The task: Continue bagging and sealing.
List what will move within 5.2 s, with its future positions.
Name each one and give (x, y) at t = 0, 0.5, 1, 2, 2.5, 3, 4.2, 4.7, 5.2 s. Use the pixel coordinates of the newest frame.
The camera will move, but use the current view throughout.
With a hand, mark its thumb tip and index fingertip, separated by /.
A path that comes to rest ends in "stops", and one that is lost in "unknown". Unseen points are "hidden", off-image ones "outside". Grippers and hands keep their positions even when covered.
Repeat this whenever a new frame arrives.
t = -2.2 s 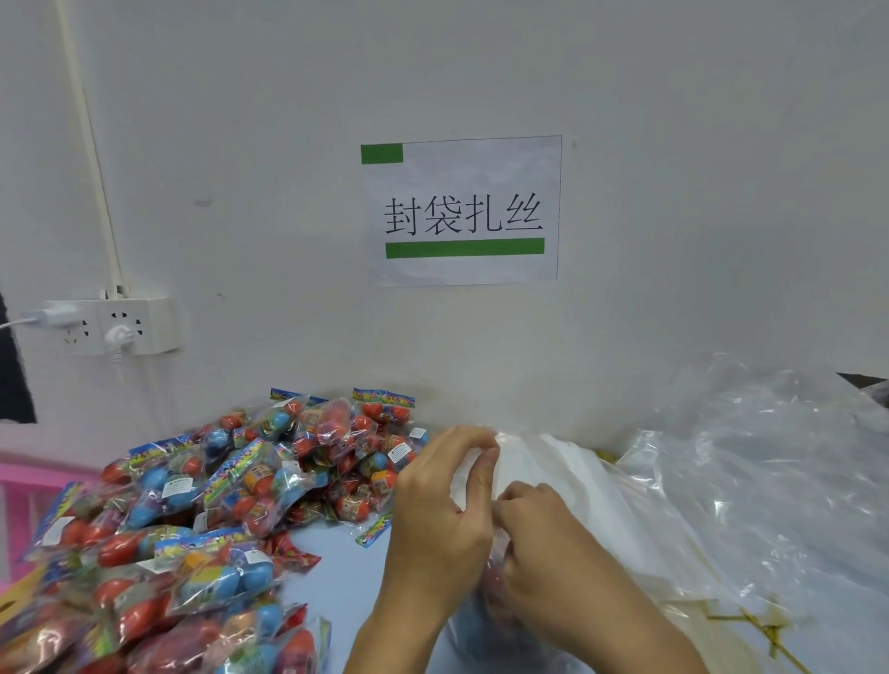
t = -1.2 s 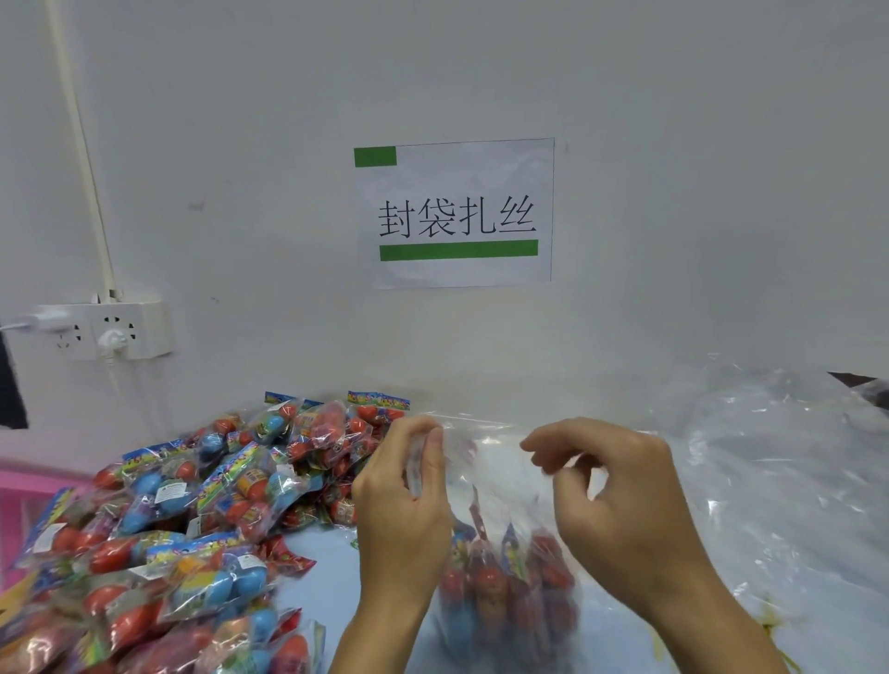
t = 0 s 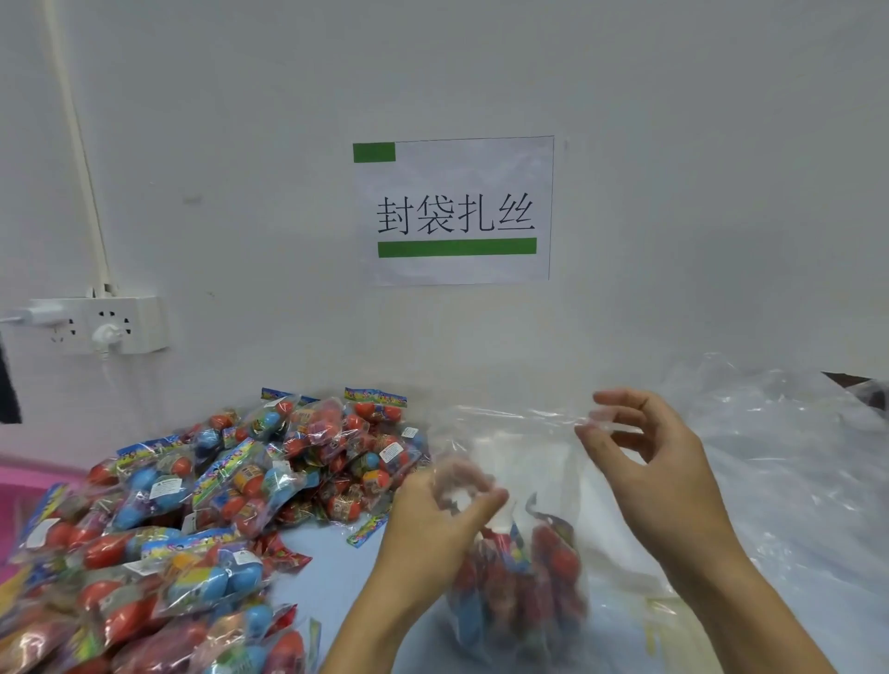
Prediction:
clear plastic bag of toy egg packets: (515, 563) (509, 569) (518, 587) (520, 511) (526, 530) (550, 508) (558, 523) (527, 513) (520, 552)
left hand: (507, 492)/(494, 487) (506, 459)/(501, 471) (554, 508)/(548, 495) (527, 479)/(512, 454) (484, 467)/(535, 516) (588, 596)/(533, 455) (555, 589)/(527, 468) (488, 470)/(536, 480) (481, 488)/(513, 530)
right hand: (580, 417)/(591, 401) (465, 581)/(451, 486) (494, 521)/(457, 510) (534, 462)/(531, 450) (545, 454)/(539, 459) (590, 469)/(576, 459) (587, 465)/(569, 444) (561, 445)/(536, 467) (545, 479)/(508, 481)

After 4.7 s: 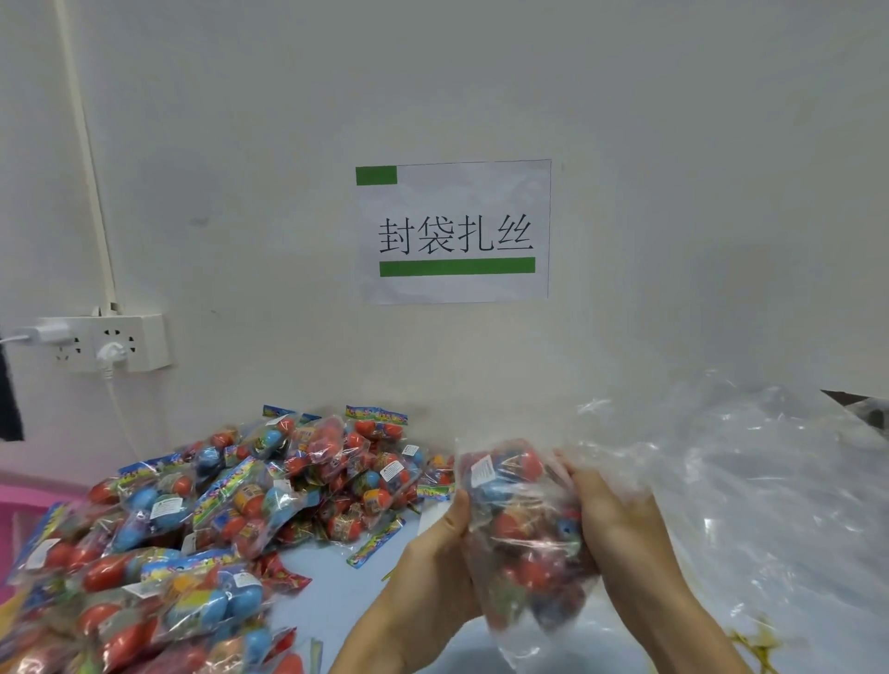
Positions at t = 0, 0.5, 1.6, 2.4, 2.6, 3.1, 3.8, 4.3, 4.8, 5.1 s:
clear plastic bag of toy egg packets: (526, 535) (521, 575) (473, 603) (510, 559) (503, 579) (499, 593) (517, 586) (517, 584) (514, 594) (498, 597)
gold twist tie: (390, 571) (390, 571) hidden hidden hidden hidden (403, 563) (404, 538) (531, 516) (511, 496)
left hand: (487, 493)/(536, 501) (482, 509)/(513, 552) (442, 470)/(453, 470) (505, 555)/(499, 509) (469, 556)/(490, 518) (454, 560)/(486, 548) (383, 601)/(395, 572) (397, 524)/(404, 535) (521, 535)/(524, 538) (505, 515)/(506, 508)
right hand: (560, 466)/(535, 488) (545, 500)/(508, 503) (452, 523)/(470, 542) (517, 492)/(526, 517) (509, 522)/(530, 552) (495, 540)/(491, 551) (517, 520)/(518, 533) (514, 518)/(517, 527) (513, 531)/(494, 538) (487, 534)/(460, 527)

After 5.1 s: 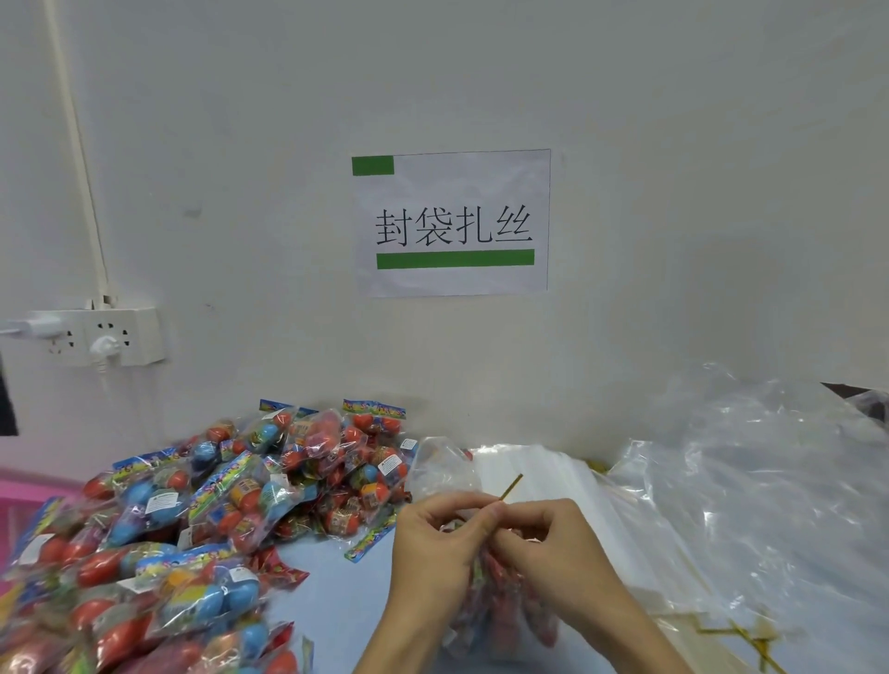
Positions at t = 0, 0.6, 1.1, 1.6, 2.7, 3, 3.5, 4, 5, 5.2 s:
clear plastic bag of toy egg packets: (497, 591) (492, 576) (496, 576) (487, 575) (485, 584) (489, 592) (511, 597) (524, 602) (510, 595) (510, 599)
gold twist tie: (510, 489) (536, 485) (498, 495) (478, 508) (477, 519) (477, 531) (499, 529) (496, 524) (490, 515) (491, 515)
left hand: (504, 509)/(505, 502) (469, 499)/(498, 493) (462, 504)/(496, 473) (460, 498)/(491, 469) (471, 500)/(505, 488) (477, 507)/(514, 498) (498, 537)/(533, 481) (507, 541)/(549, 492) (503, 513)/(505, 515) (491, 520)/(504, 526)
right hand: (486, 528)/(458, 521) (538, 474)/(536, 487) (491, 493)/(492, 494) (489, 520)/(473, 507) (479, 522)/(472, 520) (479, 525)/(471, 531) (500, 509)/(489, 541) (515, 513)/(510, 531) (499, 509)/(498, 535) (493, 519)/(497, 535)

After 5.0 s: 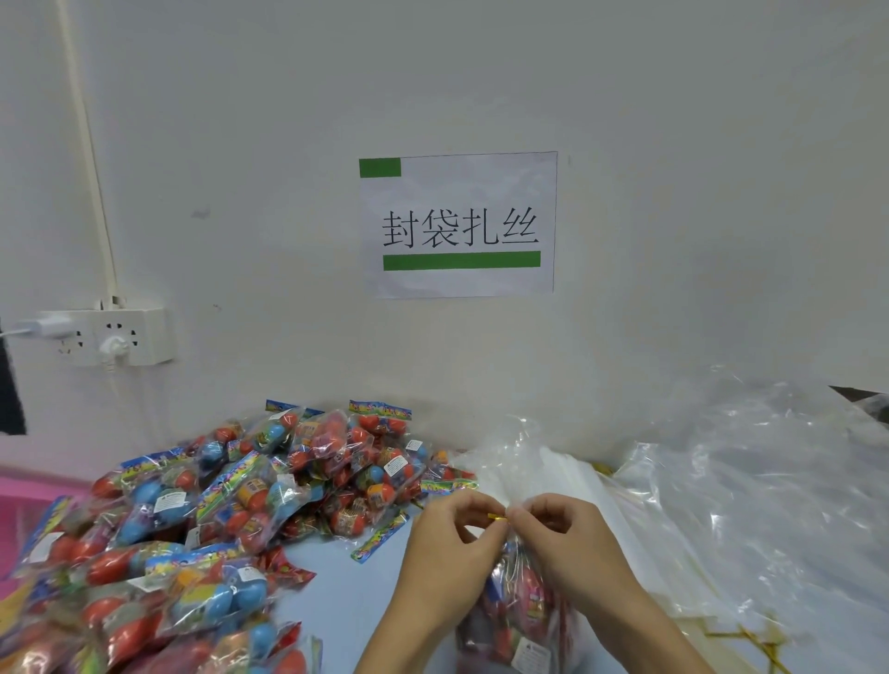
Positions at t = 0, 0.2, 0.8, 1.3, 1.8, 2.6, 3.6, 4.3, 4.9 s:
clear plastic bag of toy egg packets: (518, 598) (518, 601) (536, 599) (533, 600) (531, 598) stops
gold twist tie: (497, 517) (499, 517) (502, 517) (520, 526) (508, 520) (507, 525) (511, 520) hidden hidden
left hand: (511, 515)/(513, 517) (499, 522)/(512, 528) (501, 522)/(512, 522) (489, 515)/(520, 524) (500, 522)/(499, 509) (507, 517)/(515, 521) (501, 514)/(516, 523) (497, 524)/(505, 524) (516, 520)/(517, 517)
right hand: (507, 511)/(506, 537) (501, 521)/(504, 537) (507, 520)/(509, 536) (516, 527)/(519, 551) (517, 517)/(512, 529) (509, 525)/(501, 527) (514, 523)/(513, 531) (512, 528)/(509, 529) (518, 531)/(501, 526)

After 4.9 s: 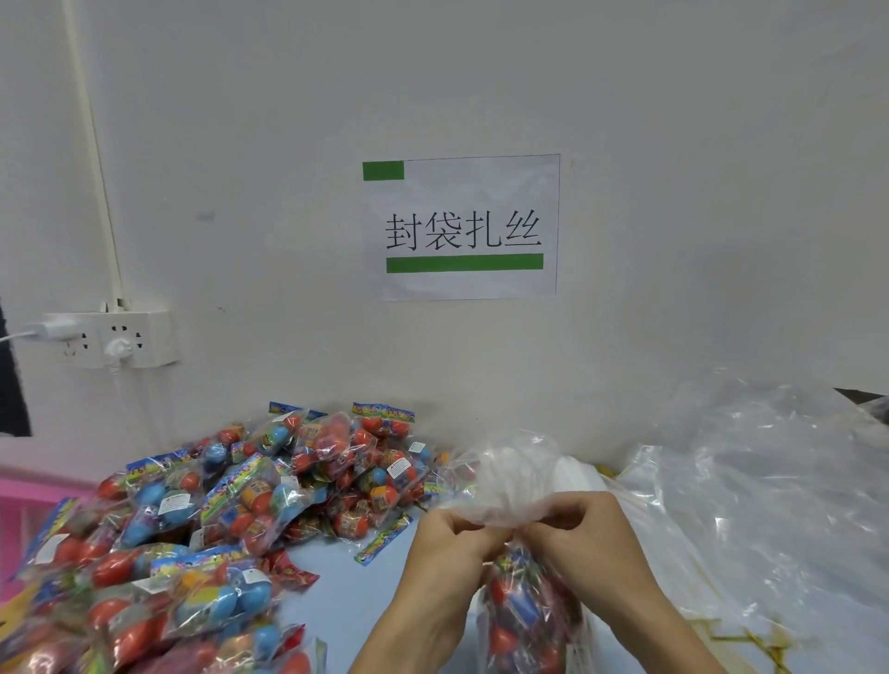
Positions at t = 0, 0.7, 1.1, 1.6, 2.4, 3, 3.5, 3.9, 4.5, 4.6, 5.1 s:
clear plastic bag of toy egg packets: (529, 600) (525, 604) (527, 605) (525, 604) (525, 602) (522, 601) (519, 602) (516, 593) (524, 585) (527, 581) (530, 576)
gold twist tie: hidden (513, 523) (521, 530) (515, 530) (512, 526) (515, 525) (508, 530) (511, 521) (517, 516) (523, 515) (530, 511)
left hand: (520, 523)/(521, 519) (517, 530)/(514, 519) (516, 535)/(503, 504) (507, 537)/(520, 535) (504, 519)/(515, 523) (511, 525)/(517, 531) (506, 529)/(515, 533) (508, 535)/(519, 540) (514, 526)/(531, 527) (518, 526)/(536, 518) (512, 504)/(534, 521)
right hand: (522, 534)/(505, 528) (522, 531)/(513, 541) (526, 530)/(515, 536) (521, 528)/(514, 535) (519, 521)/(515, 527) (517, 520)/(514, 532) (511, 524)/(502, 522) (518, 520)/(503, 513) (529, 515)/(520, 515) (534, 511)/(523, 509) (540, 507)/(532, 508)

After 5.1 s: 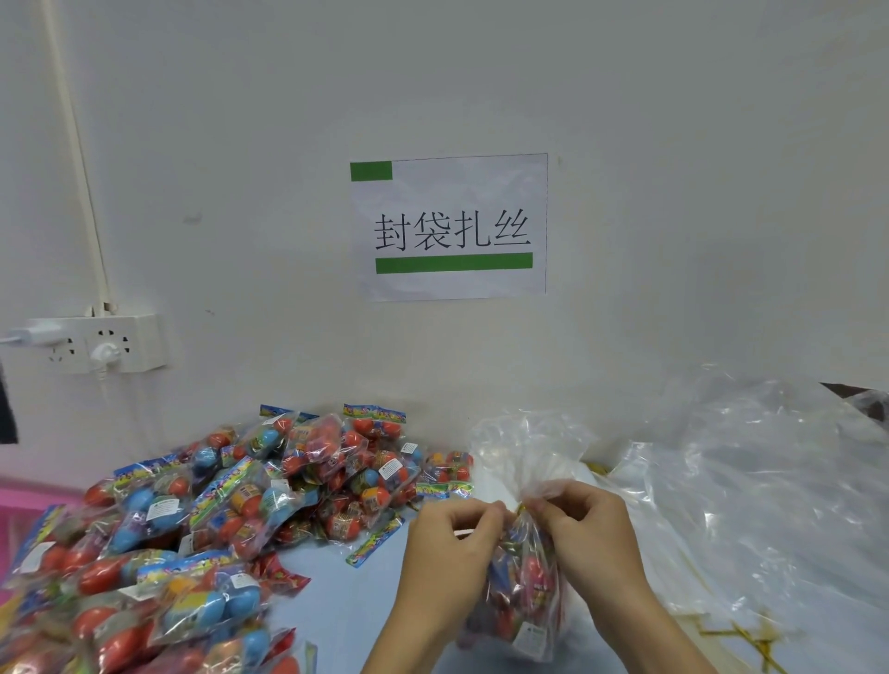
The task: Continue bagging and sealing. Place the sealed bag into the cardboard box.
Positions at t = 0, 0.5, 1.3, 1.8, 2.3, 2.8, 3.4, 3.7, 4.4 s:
clear plastic bag of toy egg packets: (520, 575) (511, 589) (517, 536) (480, 487) (496, 493) (500, 491) (529, 493) (541, 495) outside
gold twist tie: (520, 510) (507, 520) (545, 465) (518, 440) (522, 437) (526, 437) (562, 430) (588, 440) outside
left hand: (501, 504)/(523, 520) (510, 528)/(487, 515) (500, 487)/(534, 514) (484, 482)/(439, 471) (433, 452)/(456, 451) (444, 454)/(470, 449) (467, 460)/(486, 445) (460, 460)/(502, 463) (467, 491)/(490, 506)
right hand: (529, 506)/(521, 507) (513, 515)/(502, 516) (552, 462)/(539, 461) (488, 494)/(490, 458) (513, 522)/(516, 458) (526, 526)/(518, 460) (563, 468)/(548, 474) (577, 488)/(567, 476) (875, 314)/(849, 319)

